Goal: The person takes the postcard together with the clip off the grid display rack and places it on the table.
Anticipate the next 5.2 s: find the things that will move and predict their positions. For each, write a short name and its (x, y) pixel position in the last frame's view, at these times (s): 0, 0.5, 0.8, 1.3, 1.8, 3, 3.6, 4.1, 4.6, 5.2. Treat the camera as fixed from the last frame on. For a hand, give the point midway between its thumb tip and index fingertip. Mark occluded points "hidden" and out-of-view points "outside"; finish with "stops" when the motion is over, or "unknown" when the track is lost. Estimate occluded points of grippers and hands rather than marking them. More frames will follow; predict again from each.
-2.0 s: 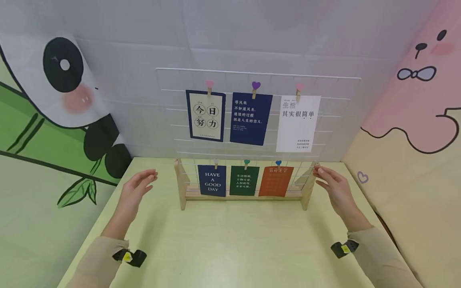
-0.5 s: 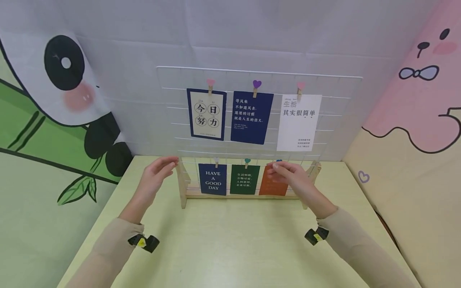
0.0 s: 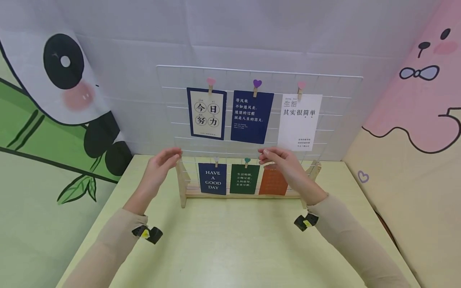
left hand: (173, 152) (176, 140) (176, 132) (179, 125) (180, 122) (184, 120) (187, 123) stops
right hand: (255, 151) (250, 134) (247, 125) (239, 107) (228, 97) (203, 80) (202, 80) (202, 80) (203, 80) (200, 76)

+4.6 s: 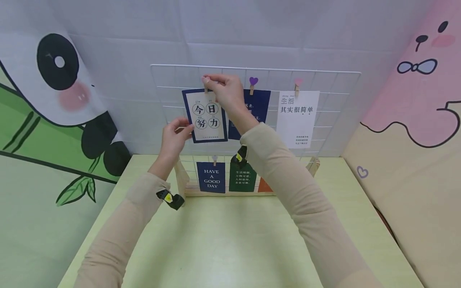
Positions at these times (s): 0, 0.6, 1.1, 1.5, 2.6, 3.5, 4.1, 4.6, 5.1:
white postcard with blue border: (205, 116) (204, 119) (202, 122) (201, 127) (202, 143) (203, 156) (201, 167) (199, 174) (193, 186)
pink heart clip: (206, 84) (204, 81) (205, 84) (211, 92) (231, 119) (245, 140) (255, 156) (261, 165) (267, 175)
left hand: (186, 123) (185, 126) (183, 130) (181, 134) (181, 148) (183, 160) (182, 172) (179, 179) (174, 190)
right hand: (199, 78) (196, 75) (198, 78) (202, 87) (223, 113) (238, 136) (248, 151) (253, 161) (260, 170)

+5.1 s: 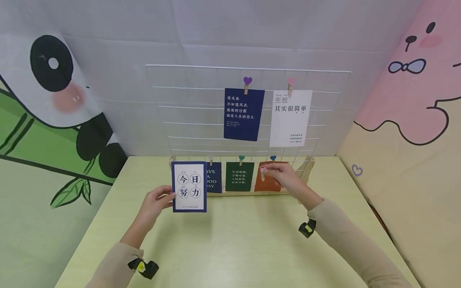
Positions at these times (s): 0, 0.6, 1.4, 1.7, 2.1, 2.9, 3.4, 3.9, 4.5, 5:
white postcard with blue border: (189, 186) (184, 196) (162, 205) (155, 207) (144, 210) (132, 213) (129, 216) (127, 219) (127, 220) (132, 221)
pink heart clip: (263, 174) (275, 179) (299, 187) (307, 189) (319, 192) (339, 198) (349, 203) (353, 209) (352, 215) (352, 215)
left hand: (170, 191) (167, 199) (144, 208) (136, 210) (126, 213) (114, 218) (110, 221) (108, 223) (106, 220) (104, 218)
right hand: (256, 170) (267, 176) (290, 182) (299, 185) (311, 188) (330, 193) (339, 199) (347, 205) (346, 210) (345, 211)

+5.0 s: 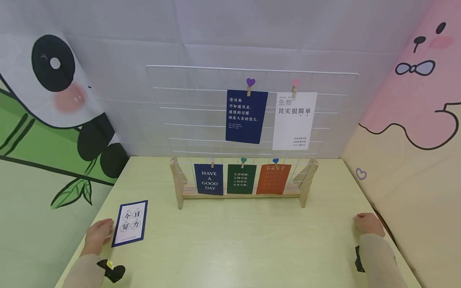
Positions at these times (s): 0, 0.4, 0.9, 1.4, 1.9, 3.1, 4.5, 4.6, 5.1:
left hand: (105, 218) (105, 209) (116, 194) (131, 185) (146, 178) (167, 174) (191, 175) (191, 174) (195, 172)
right hand: (349, 215) (353, 209) (354, 200) (353, 191) (345, 178) (317, 160) (291, 157) (290, 156) (283, 152)

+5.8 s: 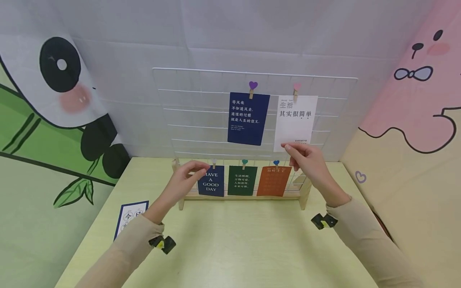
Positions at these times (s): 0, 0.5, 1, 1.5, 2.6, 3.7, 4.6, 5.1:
left hand: (201, 168) (203, 164) (207, 157) (209, 150) (217, 137) (223, 133) (225, 136) (226, 136)
right hand: (277, 147) (273, 141) (272, 133) (270, 125) (266, 111) (254, 92) (246, 83) (245, 84)

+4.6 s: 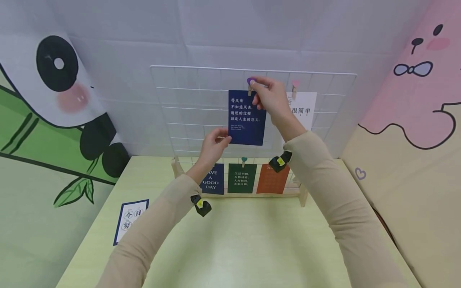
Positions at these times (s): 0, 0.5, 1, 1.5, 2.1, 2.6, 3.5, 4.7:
navy postcard with Chinese text: (247, 118) (248, 117) (248, 117) (247, 118) (246, 121) (241, 123) (235, 128) (234, 141)
purple heart clip: (251, 86) (250, 86) (251, 87) (250, 84) (249, 86) (252, 91) (257, 110) (258, 131)
left hand: (224, 134) (225, 134) (226, 135) (226, 136) (224, 139) (220, 142) (216, 147) (214, 159)
right hand: (244, 81) (243, 81) (242, 82) (242, 79) (241, 81) (245, 86) (250, 105) (251, 126)

